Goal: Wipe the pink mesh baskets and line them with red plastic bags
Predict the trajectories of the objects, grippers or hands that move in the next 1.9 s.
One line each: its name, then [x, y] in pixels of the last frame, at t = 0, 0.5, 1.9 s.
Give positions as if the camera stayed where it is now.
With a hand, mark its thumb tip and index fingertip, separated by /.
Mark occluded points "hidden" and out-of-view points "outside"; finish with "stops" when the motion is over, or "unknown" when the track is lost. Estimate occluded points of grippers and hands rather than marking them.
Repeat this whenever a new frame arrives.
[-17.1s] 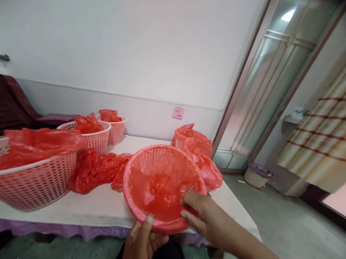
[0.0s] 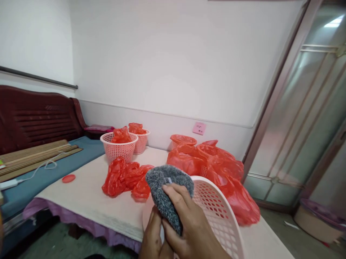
large pink mesh basket: [203, 219] [188, 223] [180, 220]
gray cleaning cloth: [169, 191] [182, 187] [230, 220]
left hand: [172, 222]/[167, 198] [168, 239]/[173, 200] [137, 226]/[134, 214]
right hand: [172, 219]/[166, 186] [193, 199]/[180, 174] [229, 215]/[226, 207]

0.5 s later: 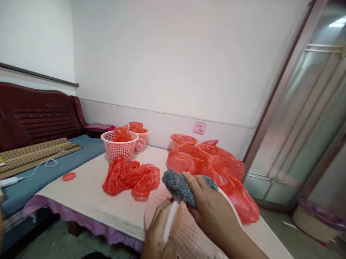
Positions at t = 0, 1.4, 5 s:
large pink mesh basket: [189, 223] [182, 220] [190, 236]
gray cleaning cloth: [184, 187] [232, 221] [168, 239]
left hand: [169, 239]/[175, 200] [139, 225]/[135, 213] [152, 233]/[147, 219]
right hand: [195, 199]/[182, 174] [230, 216]/[227, 207] [168, 238]/[171, 215]

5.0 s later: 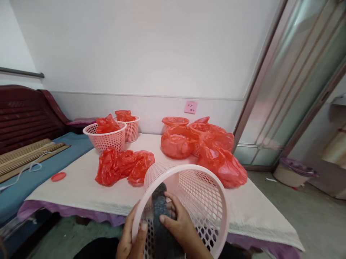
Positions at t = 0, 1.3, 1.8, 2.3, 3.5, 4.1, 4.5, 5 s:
large pink mesh basket: [181, 210] hidden hidden hidden [189, 212] [181, 211] [182, 213] [184, 215]
gray cleaning cloth: [162, 216] hidden hidden [155, 225] [166, 212] [159, 219] [161, 218] [158, 216]

